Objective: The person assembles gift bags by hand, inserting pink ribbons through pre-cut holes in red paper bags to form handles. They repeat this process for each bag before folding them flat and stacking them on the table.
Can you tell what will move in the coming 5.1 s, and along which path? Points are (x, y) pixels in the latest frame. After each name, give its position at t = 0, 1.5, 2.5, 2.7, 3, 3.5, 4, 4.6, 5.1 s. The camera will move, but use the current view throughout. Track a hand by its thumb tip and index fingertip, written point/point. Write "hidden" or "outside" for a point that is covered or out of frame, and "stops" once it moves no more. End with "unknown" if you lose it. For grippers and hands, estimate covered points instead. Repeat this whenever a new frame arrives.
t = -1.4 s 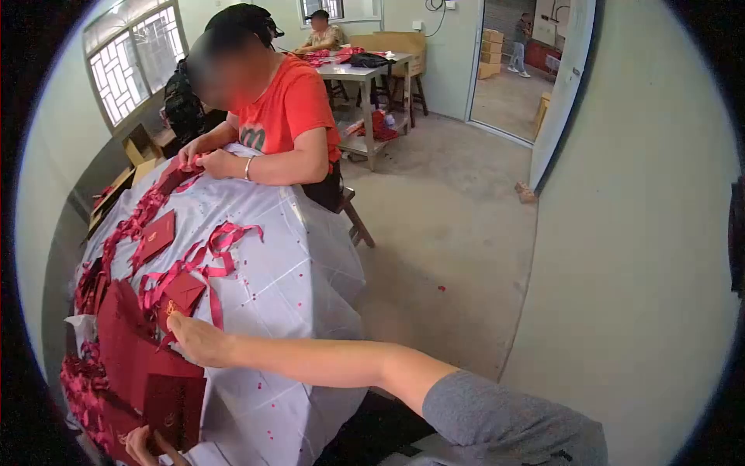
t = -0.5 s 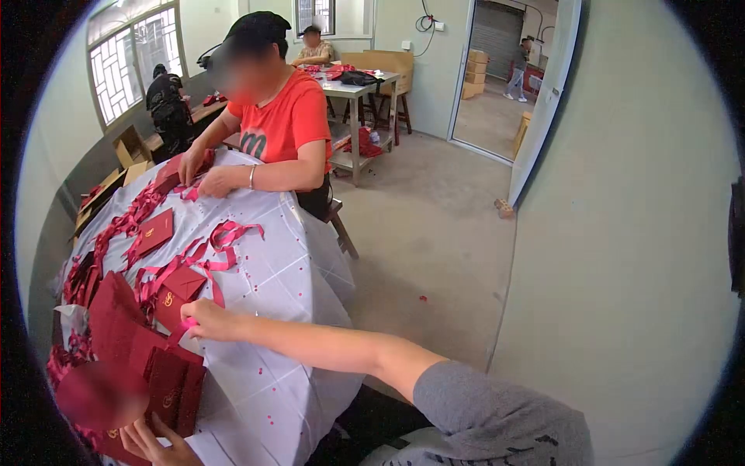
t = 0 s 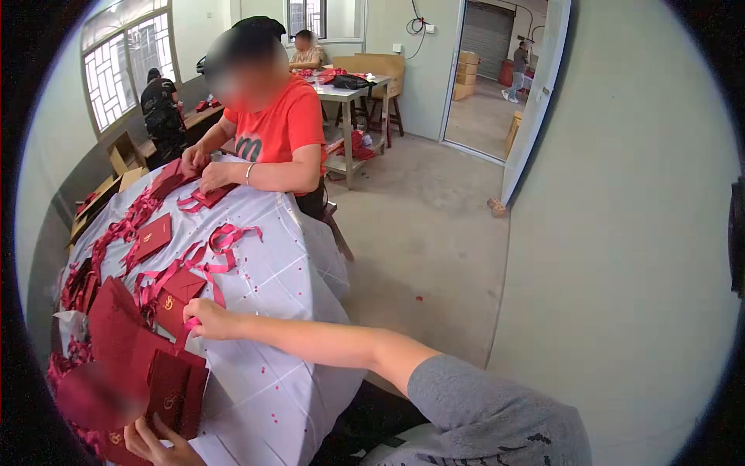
red paper gift bag with gold logo: (175, 394) (158, 406) (174, 415) (177, 417) (176, 417) (163, 415) (143, 397) (143, 386) (164, 418)
pink satin ribbon: (186, 331) (150, 410) (192, 425) (194, 427) (198, 426) (202, 435) (199, 444) (201, 442) (186, 431)
left hand: (153, 413)/(143, 405) (135, 410)/(125, 395) (145, 414)/(139, 395) (146, 414)/(141, 396) (144, 415)/(139, 396) (145, 413)/(133, 396) (143, 416)/(132, 402) (150, 419)/(138, 403) (152, 415)/(133, 405)
right hand: (193, 335)/(190, 322) (90, 370)/(95, 375) (135, 393)/(139, 397) (136, 392)/(139, 395) (143, 400)/(145, 395) (150, 402)/(156, 399) (152, 408)/(156, 406) (148, 404)/(153, 403) (144, 400)/(148, 393)

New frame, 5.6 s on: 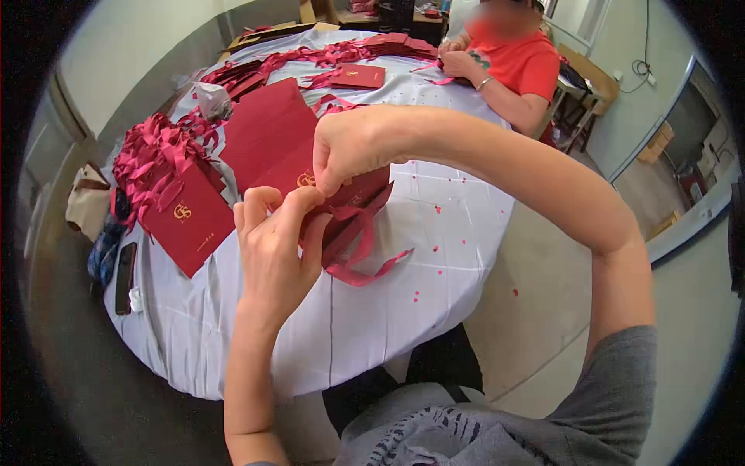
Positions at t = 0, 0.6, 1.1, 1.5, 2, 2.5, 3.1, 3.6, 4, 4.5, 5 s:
red paper gift bag with gold logo: (352, 216) (367, 214) (371, 205) (365, 201) (359, 201) (357, 199) (359, 201) (370, 200) (372, 194) (394, 210) (402, 208)
pink satin ribbon: (361, 242) (356, 246) (352, 258) (353, 222) (358, 219) (346, 222) (376, 228) (423, 214) (382, 219) (378, 219) (386, 222)
left hand: (322, 214)/(322, 198) (333, 217)/(328, 202) (321, 218)/(321, 205) (328, 216)/(325, 201) (326, 210)/(328, 194) (316, 203)/(315, 191) (319, 198)/(316, 194) (334, 184)/(350, 171) (352, 166)/(351, 154) (380, 172)/(387, 165) (391, 172)/(402, 163)
right hand: (329, 195)/(337, 192) (328, 205)/(340, 187) (307, 180)/(310, 176) (257, 120)/(262, 125) (268, 97)/(286, 106) (372, 236)/(378, 234) (457, 257)/(452, 251) (515, 237)/(519, 224) (441, 204)/(430, 196) (412, 190)/(415, 202) (424, 186)/(426, 201)

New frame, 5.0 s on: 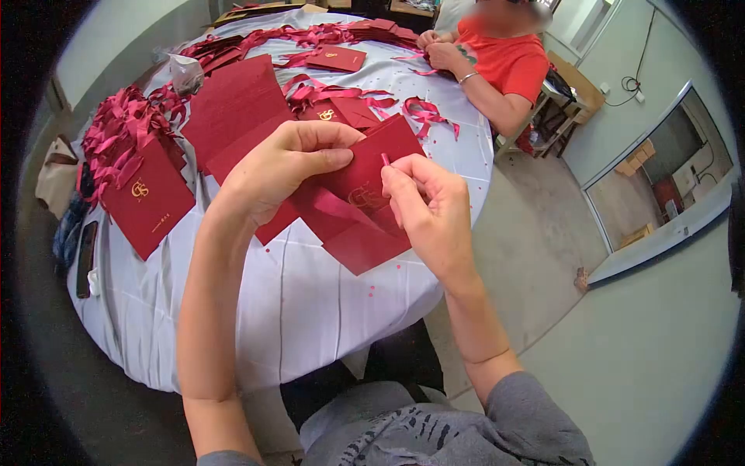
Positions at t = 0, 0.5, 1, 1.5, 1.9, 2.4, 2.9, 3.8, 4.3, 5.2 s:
red paper gift bag with gold logo: (361, 196) (370, 204) (369, 195) (381, 191) (388, 193) (368, 216) (376, 218) (392, 216) (387, 213) (383, 216)
pink satin ribbon: (342, 210) (351, 212) (347, 208) (393, 234) (400, 240) (374, 235) (389, 234) (364, 189) (365, 165) (378, 148)
left hand: (351, 154)/(365, 146) (353, 157)/(366, 143) (357, 157)/(370, 145) (370, 169)/(385, 143) (378, 170)/(397, 144) (348, 186)/(367, 150) (357, 206)/(361, 192) (363, 208)/(368, 199) (392, 238)/(364, 195) (363, 201)/(360, 198)
right hand: (388, 173)/(389, 190) (394, 173)/(395, 188) (389, 170)/(390, 186) (394, 173)/(397, 177) (395, 165)/(400, 170) (391, 188)/(403, 156) (381, 179)/(385, 177) (362, 114)/(357, 120) (378, 132)/(351, 135) (372, 172)/(358, 164)

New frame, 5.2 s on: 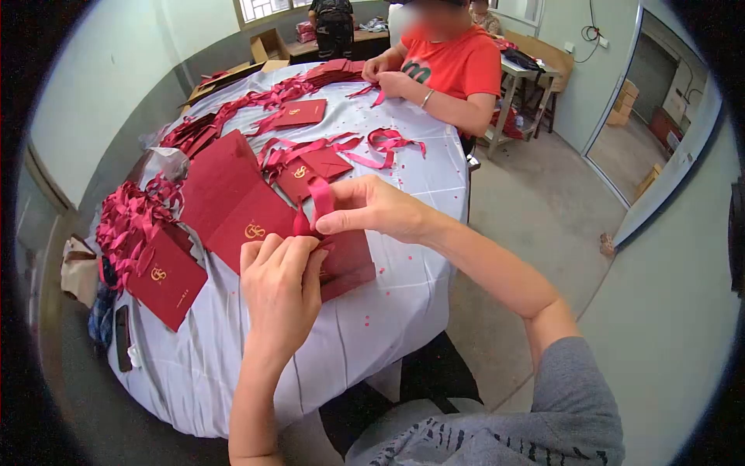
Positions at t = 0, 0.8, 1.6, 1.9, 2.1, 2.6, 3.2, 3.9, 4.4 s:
red paper gift bag with gold logo: (338, 259) (328, 266) (322, 270) (326, 265) (335, 262) (339, 259) (333, 259) (298, 261) (296, 289)
pink satin ribbon: (319, 204) (316, 201) (299, 217) (310, 218) (319, 207) (315, 197) (313, 194) (295, 205) (283, 213)
left hand: (318, 251)/(314, 250) (326, 245)/(308, 252) (301, 257)/(303, 245) (309, 260)/(308, 248) (317, 263)/(316, 253) (317, 253)/(314, 245) (308, 266)/(313, 225) (248, 240)/(268, 221) (268, 245)/(291, 227)
right hand: (318, 225)/(309, 221) (310, 202)/(312, 201) (301, 219)/(291, 222) (296, 215)/(291, 218) (290, 175)/(287, 180) (292, 170)/(287, 174) (284, 164)/(283, 169) (319, 210)/(313, 221) (318, 252)/(317, 209)

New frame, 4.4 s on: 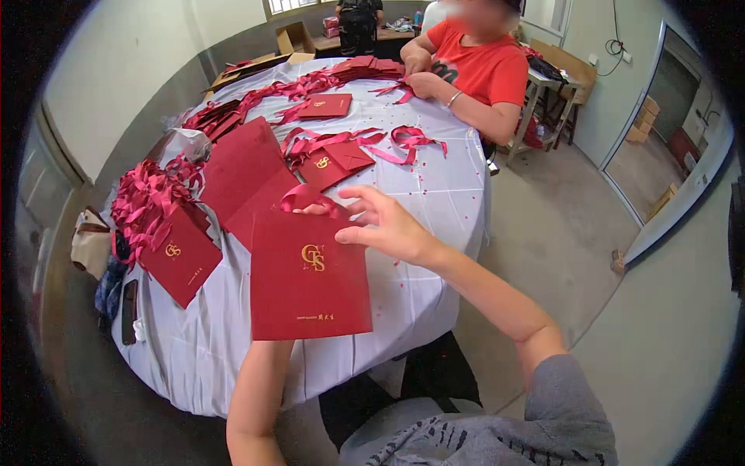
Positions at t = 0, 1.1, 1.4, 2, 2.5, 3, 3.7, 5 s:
red paper gift bag with gold logo: (311, 274) (347, 265) (353, 266) (339, 265) (315, 246) (323, 253) (334, 269) (325, 258)
pink satin ribbon: (305, 198) (349, 201) (348, 209) (313, 226) (289, 209) (294, 213) (280, 287) (307, 215)
pink satin ribbon: (392, 156) (392, 156) (392, 156) (391, 148) (390, 144) (363, 191) (327, 245) (315, 269)
left hand: (288, 229)/(311, 213) (296, 236)/(293, 226) (313, 257)/(311, 240) (290, 265)/(284, 255) (272, 243)/(269, 235) (273, 248)/(274, 236) (286, 256)/(295, 245) (296, 259)/(290, 239)
right hand: (337, 238)/(339, 197) (369, 230)/(356, 217) (369, 238)/(362, 222) (384, 163)/(374, 157) (380, 152)/(382, 149) (359, 163)/(355, 164) (311, 249)/(320, 240) (306, 266)/(315, 261)

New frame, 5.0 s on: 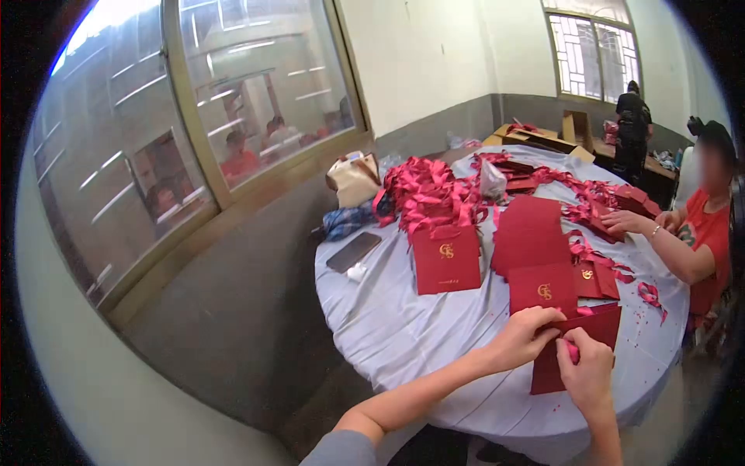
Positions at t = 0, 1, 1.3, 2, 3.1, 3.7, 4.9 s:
red paper gift bag with gold logo: (573, 347) (570, 354) (570, 359) (572, 353) (566, 354) (576, 365) (592, 365)
pink satin ribbon: (584, 311) (575, 312) (572, 314) (577, 311) (562, 312) (575, 322) (575, 324)
pink satin ribbon: (572, 349) (577, 351) (574, 352) (572, 348) (588, 323) hidden (593, 334)
left hand: (556, 334)/(562, 318) (548, 329)/(557, 320) (550, 330)/(558, 327) (550, 337)/(557, 324) (561, 342)/(572, 324) (570, 359)/(579, 337) (573, 352)/(581, 341)
right hand: (562, 343)/(569, 344) (566, 342)/(571, 344) (565, 343)/(569, 346) (561, 341)/(567, 344) (578, 340)/(585, 325) (582, 351)/(582, 347) (585, 312)/(585, 311)

